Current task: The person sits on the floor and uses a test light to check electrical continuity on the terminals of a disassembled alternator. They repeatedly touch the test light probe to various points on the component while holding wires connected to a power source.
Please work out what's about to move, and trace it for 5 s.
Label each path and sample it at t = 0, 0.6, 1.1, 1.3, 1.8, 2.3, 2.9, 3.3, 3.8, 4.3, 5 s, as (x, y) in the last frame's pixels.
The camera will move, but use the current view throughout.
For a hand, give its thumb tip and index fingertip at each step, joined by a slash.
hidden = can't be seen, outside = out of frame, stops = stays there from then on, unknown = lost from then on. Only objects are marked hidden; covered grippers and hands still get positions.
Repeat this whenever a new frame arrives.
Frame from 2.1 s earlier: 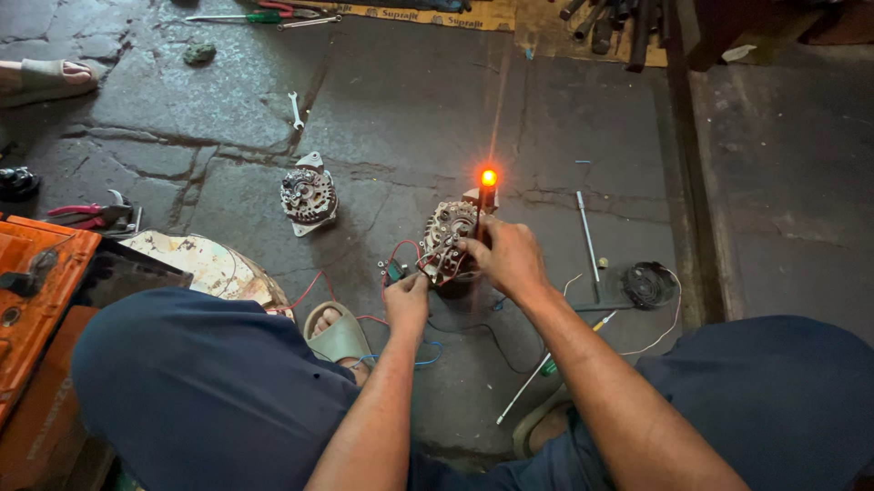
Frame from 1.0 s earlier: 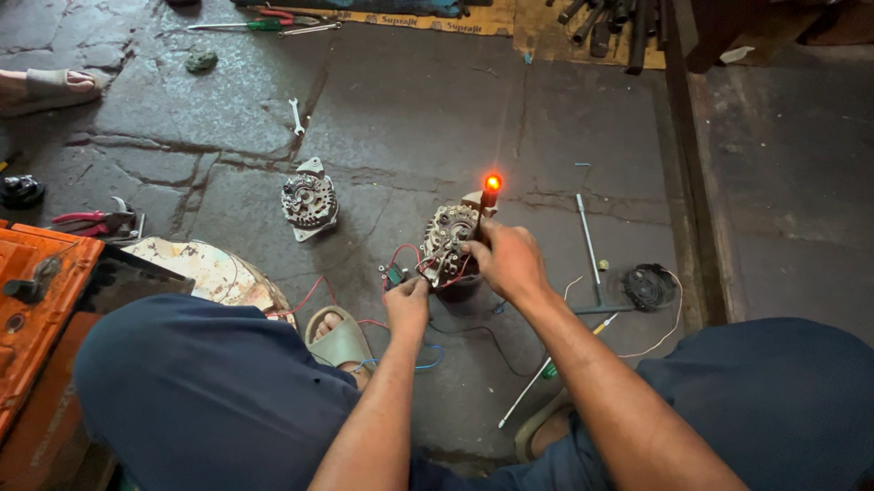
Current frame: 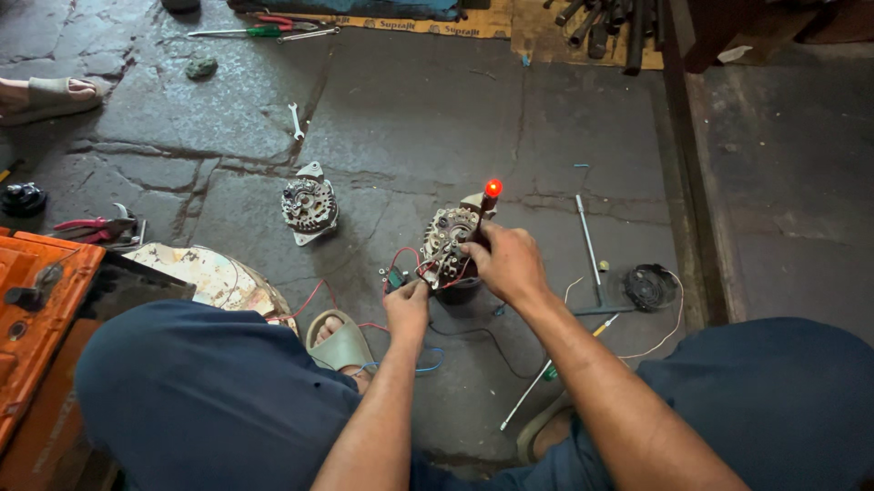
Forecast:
test light with orange bulb: (485, 211) (485, 212) (524, 202) (535, 216) stops
right hand: (464, 246)/(472, 231) (463, 246)/(469, 232) (489, 240)/(490, 234) (490, 248)/(492, 239) (487, 248)/(490, 243) stops

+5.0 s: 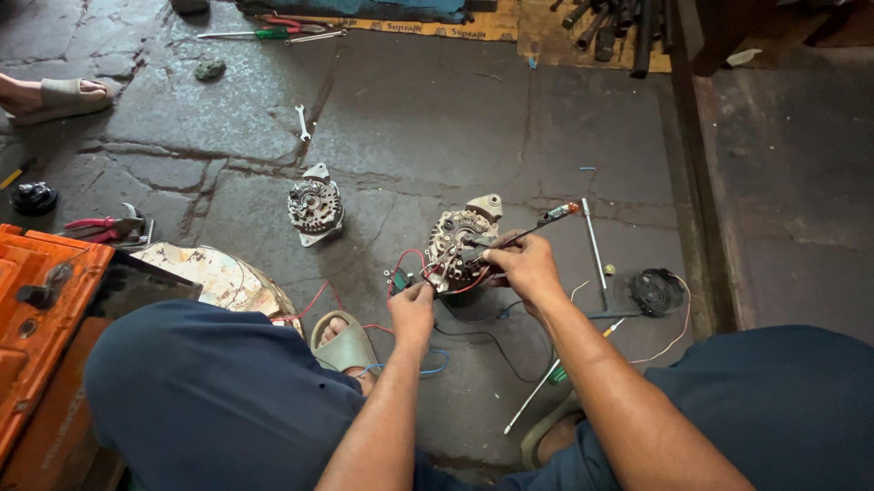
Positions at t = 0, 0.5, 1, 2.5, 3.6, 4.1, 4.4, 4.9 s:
thin blue wire: (434, 371) (435, 371) (435, 372) (434, 375) (432, 371) (430, 373) (423, 389) (375, 293)
left hand: (428, 284)/(432, 282) (427, 285)/(431, 283) (427, 285)/(430, 281) (427, 286)/(433, 283) (427, 286)/(430, 283) (425, 290)/(425, 286) (405, 301)/(401, 299) (400, 214)/(402, 211)

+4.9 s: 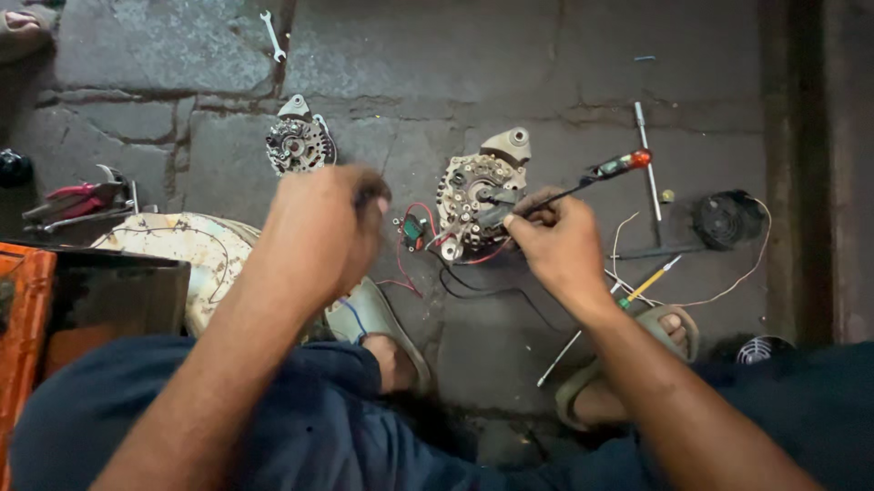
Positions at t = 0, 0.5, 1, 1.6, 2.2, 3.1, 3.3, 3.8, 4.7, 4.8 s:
test light with orange bulb: (584, 183) (587, 178) (610, 182) (630, 200) (580, 161) (658, 159) (580, 186) (578, 214) (607, 175) (596, 166)
thin blue wire: (355, 314) (374, 202) (383, 193) (358, 195) (364, 189) (376, 184) hidden hidden (356, 313) (368, 316)
left hand: (378, 202)/(382, 194) (383, 100)/(382, 103) (376, 135)/(371, 139) (337, 150)/(335, 155) (347, 149)/(351, 152) (371, 130)/(367, 127) (349, 79)/(342, 77) (326, 122)/(332, 105) (379, 174)/(375, 176) (395, 214)/(389, 214)
right hand: (509, 218)/(514, 215) (514, 198)/(519, 192) (570, 189)/(572, 189) (598, 217)/(608, 212) (545, 178)/(550, 173) (570, 186)/(578, 176) (498, 217)/(503, 210) (505, 239)/(507, 234) (513, 191)/(521, 184) (510, 185)/(517, 181)

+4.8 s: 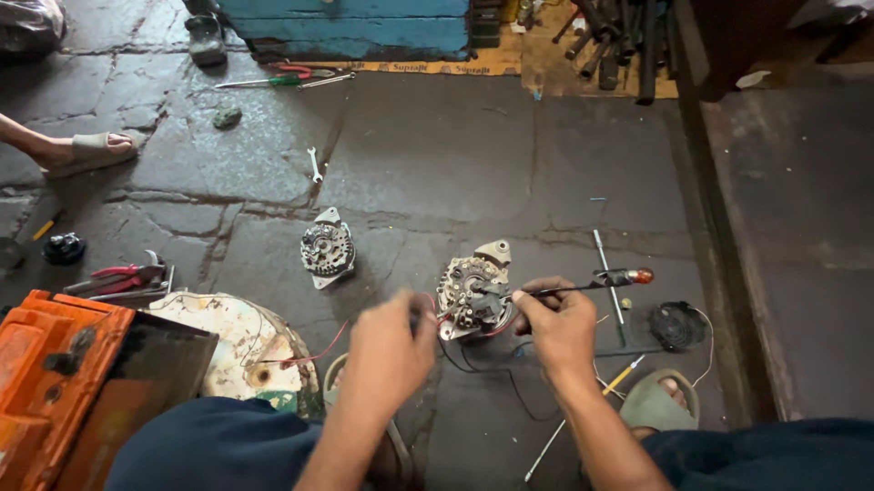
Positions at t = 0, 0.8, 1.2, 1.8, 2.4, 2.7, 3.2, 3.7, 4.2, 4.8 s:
test light with orange bulb: (590, 285) (587, 288) (575, 295) (566, 298) (566, 298) (566, 298) (567, 297) (564, 295) (562, 295) (554, 281)
thin blue wire: (397, 408) (415, 425) (410, 439) (421, 424) stops
left hand: (425, 315)/(419, 315) (440, 335)/(435, 334) (439, 333)/(428, 335) (444, 330)/(436, 330) stops
right hand: (519, 296)/(525, 293) (521, 300)/(528, 298) (512, 304)/(518, 300) (505, 307)/(510, 304) (506, 308)/(509, 305) (505, 308)/(509, 305) (505, 307)/(509, 304) (504, 306)/(509, 304) stops

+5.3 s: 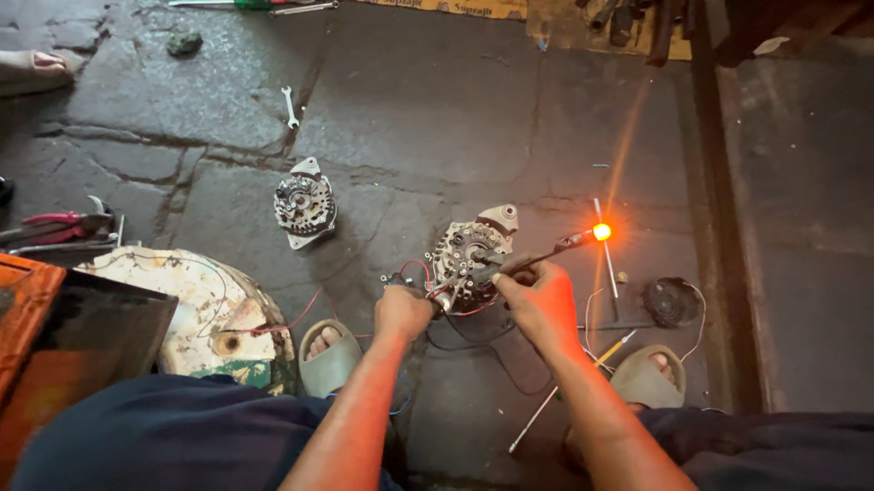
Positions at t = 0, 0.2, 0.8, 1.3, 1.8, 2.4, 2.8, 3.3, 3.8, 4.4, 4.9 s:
test light with orange bulb: (556, 250) (565, 251) (618, 281) (529, 427) (566, 370) (575, 379) (563, 404) (560, 419) (561, 418) (560, 419) (554, 419)
thin blue wire: (402, 406) (403, 407) (405, 392) (381, 415) (387, 413) (388, 409) (391, 413) (399, 402) stops
left hand: (436, 303)/(426, 304) (436, 299)/(424, 300) (433, 300)/(413, 301) (422, 303)/(407, 300) (428, 304)/(413, 301) (424, 304)/(424, 303) (424, 306)/(427, 300) (429, 301)/(429, 303) stops
right hand: (498, 278)/(502, 275) (502, 277)/(507, 274) (570, 337)/(562, 327) (574, 430)/(574, 432) (608, 385)/(603, 382) (627, 392)/(614, 388) (628, 398)/(613, 395) (620, 407)/(609, 405) (620, 404)/(605, 403) (619, 403)/(606, 402) (618, 406)/(610, 411)

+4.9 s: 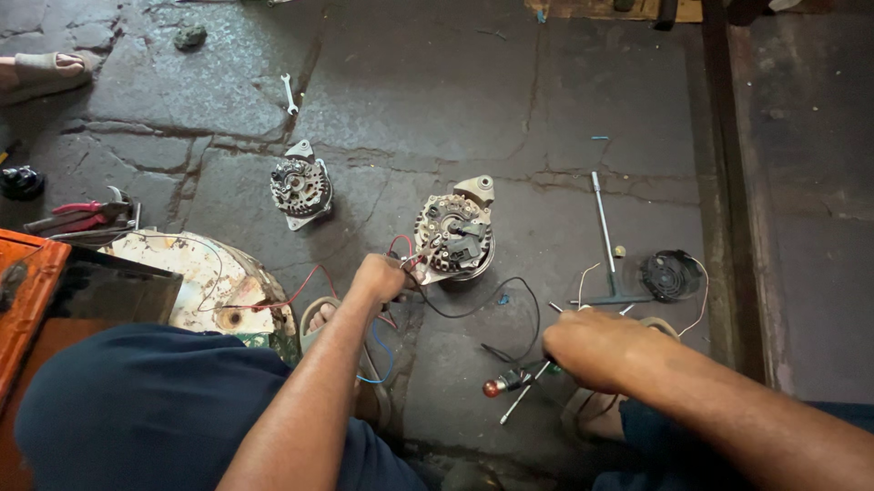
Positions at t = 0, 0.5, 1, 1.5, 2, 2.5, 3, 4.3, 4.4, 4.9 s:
test light with orange bulb: (520, 376) (514, 363) (516, 352) (513, 364) (523, 375) (515, 369) stops

